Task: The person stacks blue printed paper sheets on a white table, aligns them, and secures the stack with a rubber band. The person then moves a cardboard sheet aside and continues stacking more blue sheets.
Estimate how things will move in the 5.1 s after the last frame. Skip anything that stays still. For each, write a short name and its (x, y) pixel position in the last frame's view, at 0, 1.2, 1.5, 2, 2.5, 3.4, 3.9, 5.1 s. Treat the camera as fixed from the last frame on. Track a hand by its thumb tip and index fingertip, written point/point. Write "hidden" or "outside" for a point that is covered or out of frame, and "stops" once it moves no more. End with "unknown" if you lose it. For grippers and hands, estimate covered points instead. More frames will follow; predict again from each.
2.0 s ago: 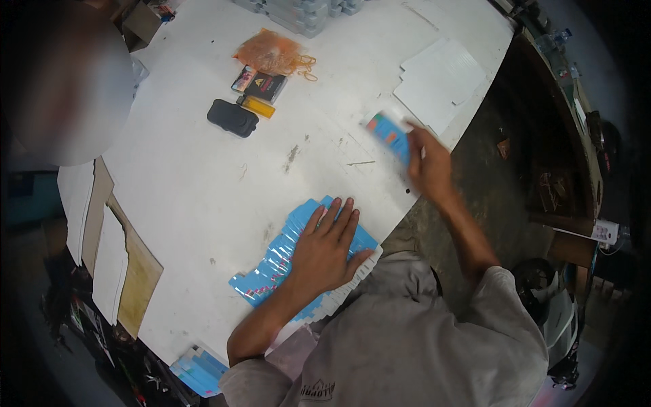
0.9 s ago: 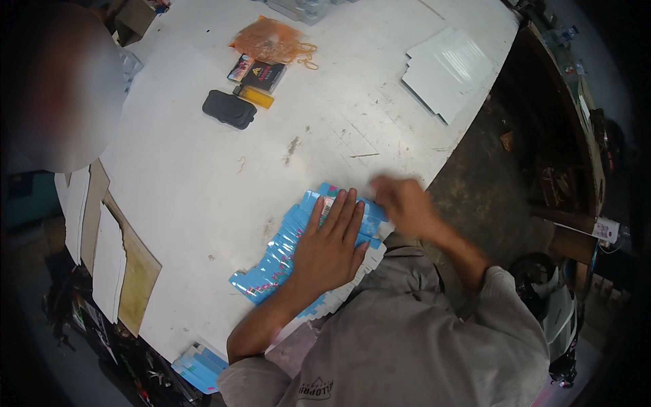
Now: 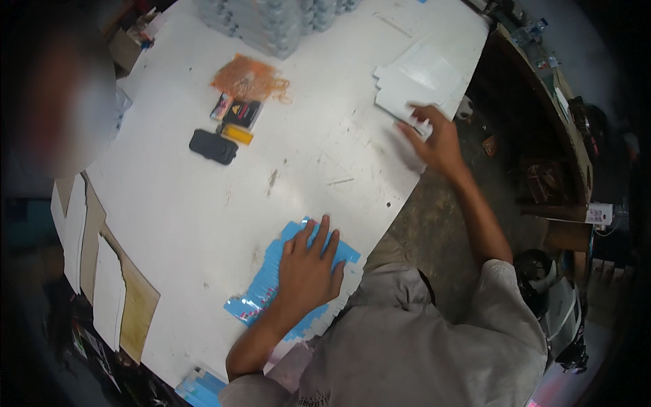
blue and white carton sheet: hidden (348, 195) (318, 244) hidden hidden hidden hidden hidden
blue and white carton sheet: hidden hidden (381, 140) (345, 204) hidden hidden hidden hidden
blue and white carton sheet: hidden hidden hidden hidden hidden (385, 139) (348, 199) hidden
left hand: (340, 263)/(335, 234) (341, 262)/(334, 235) (333, 268)/(334, 229) (347, 270)/(341, 238) (349, 270)/(341, 234) (337, 272)/(337, 232) (343, 270)/(338, 240) (358, 274)/(347, 247)
right hand: (397, 130)/(408, 109) (358, 210)/(353, 188) (345, 245)/(339, 228) (356, 208)/(347, 190) (369, 197)/(360, 178) (351, 244)/(344, 234) (358, 215)/(356, 189) (366, 212)/(359, 192)

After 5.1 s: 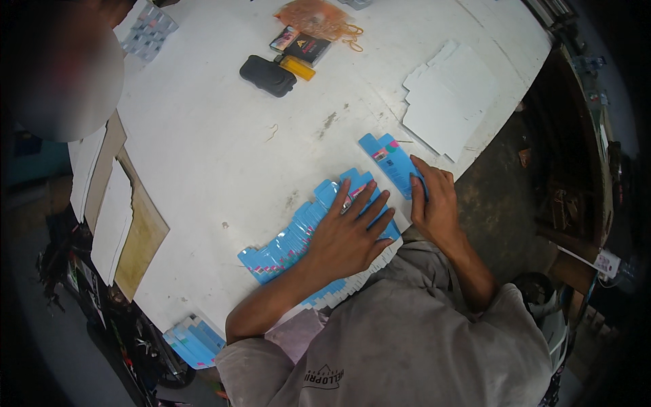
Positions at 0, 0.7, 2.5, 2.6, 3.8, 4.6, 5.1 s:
stack of folded blue printed cartons: (319, 239) (318, 243) (314, 251) (316, 250) (313, 243) (319, 246) (317, 247)
blue and white carton sheet: hidden hidden hidden hidden hidden (460, 97) (415, 146)
left hand: (393, 243)/(387, 212) (372, 241)/(383, 194) (373, 235)/(372, 198) (372, 235)/(371, 198) (372, 235)/(380, 195) (372, 240)/(378, 199) (378, 233)/(378, 205)
right hand: (415, 180)/(414, 157) (391, 212)/(390, 191) (392, 209)/(400, 178) (392, 205)/(398, 176) (390, 217)/(385, 197) (404, 185)/(402, 163) (418, 178)/(417, 164)

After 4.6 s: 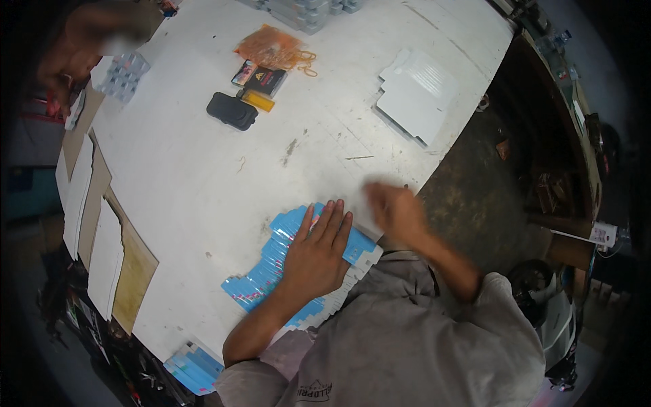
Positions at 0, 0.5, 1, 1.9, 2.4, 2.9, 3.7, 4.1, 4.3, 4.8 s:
blue and white carton sheet: (415, 104) (376, 159) (345, 198) hidden hidden hidden hidden hidden hidden hidden
blue and white carton sheet: hidden hidden hidden (356, 197) (348, 211) (344, 193) hidden hidden hidden hidden
blue and white carton sheet: hidden hidden hidden hidden hidden hidden (396, 134) (363, 180) (356, 184) hidden
right hand: (372, 198)/(367, 177) (384, 190)/(380, 177) (352, 212)/(354, 192) (368, 211)/(363, 188) (358, 225)/(349, 198) (354, 209)/(356, 179) (378, 171)/(386, 142) (375, 191)/(370, 170) (369, 199)/(364, 174) (407, 134)/(403, 114)

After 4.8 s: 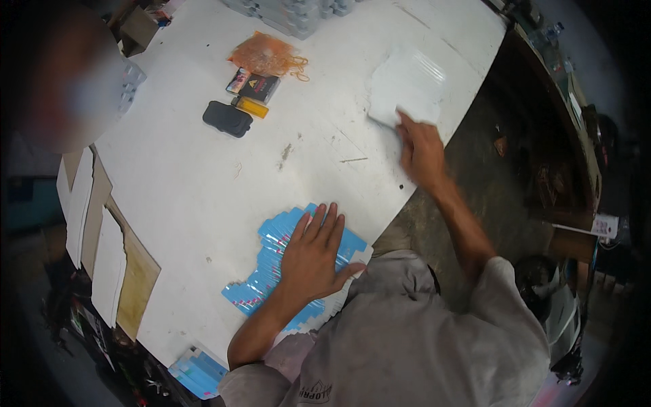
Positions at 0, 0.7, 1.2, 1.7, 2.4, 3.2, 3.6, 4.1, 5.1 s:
blue and white carton sheet: hidden (406, 95) (351, 171) (332, 221) hidden hidden hidden hidden hidden
blue and white carton sheet: hidden hidden hidden hidden hidden (405, 99) (352, 167) (334, 211) hidden
right hand: (401, 134)/(397, 114) (404, 130)/(402, 110) (357, 197)/(350, 172) (353, 208)/(352, 206) (369, 188)/(365, 178) (365, 192)/(362, 181) (369, 176)/(359, 157) (359, 214)/(353, 205) (353, 216)/(355, 216)

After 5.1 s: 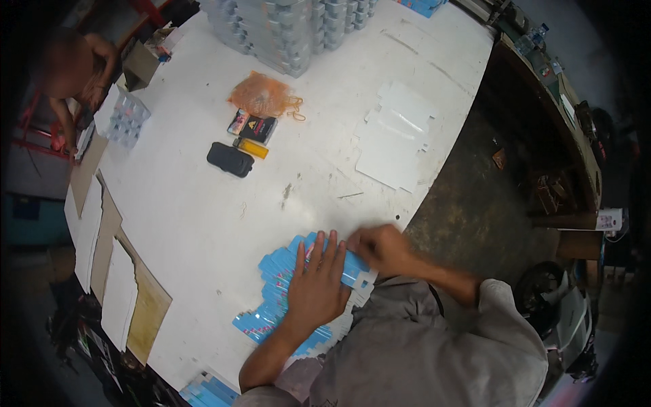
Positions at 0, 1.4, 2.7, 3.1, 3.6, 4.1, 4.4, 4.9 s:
stack of folded blue printed cartons: (298, 292) (301, 293) (299, 296) (300, 296) (301, 294) (302, 299) (302, 297) (286, 307)
blue and white carton sheet: hidden hidden (380, 237) (367, 208) (338, 255) hidden hidden hidden
blue and white carton sheet: hidden hidden (342, 169) (342, 169) (342, 169) (322, 225) (323, 267) hidden
left hand: (346, 282)/(339, 244) (346, 287)/(346, 246) (364, 282)/(344, 247) (354, 273)/(346, 247) (348, 280)/(347, 244) (349, 277)/(344, 244) (356, 289)/(345, 244) (303, 280)/(294, 257)
right hand: (354, 247)/(356, 247) (372, 216)/(368, 210) (374, 261)/(384, 242) (377, 228)/(367, 205) (359, 254)/(354, 244) (356, 224)/(353, 206) (362, 251)/(358, 241) (326, 317)/(298, 261)

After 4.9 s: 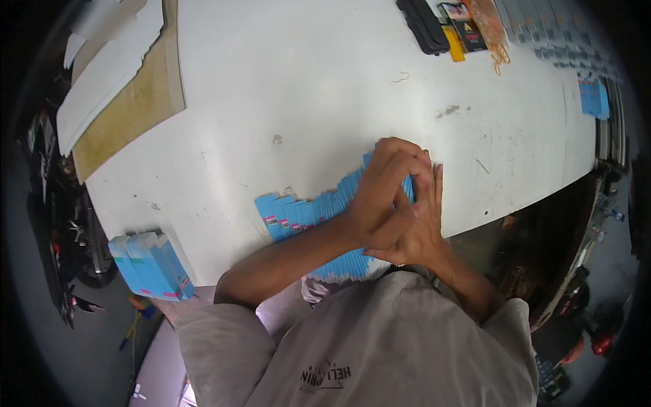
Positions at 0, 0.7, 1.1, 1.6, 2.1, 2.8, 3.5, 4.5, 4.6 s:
stack of folded blue printed cartons: (344, 216) (337, 226) (352, 218) (344, 222) (364, 220) (364, 173) (373, 209) (391, 223) (389, 225)
left hand: (416, 212)/(421, 179) (454, 199)/(449, 163) (398, 240)/(374, 173) (346, 212)/(285, 164) (372, 239)/(318, 217) (364, 215)/(349, 143) (383, 243)/(382, 169) (355, 173)/(358, 147) (350, 177)/(350, 144)
right hand: (361, 247)/(389, 175) (371, 237)/(380, 175) (366, 222)/(381, 149) (364, 206)/(376, 145) (370, 228)/(384, 156) (466, 203)/(471, 137) (488, 220)/(468, 143) (438, 178)/(419, 130) (441, 183)/(412, 142)

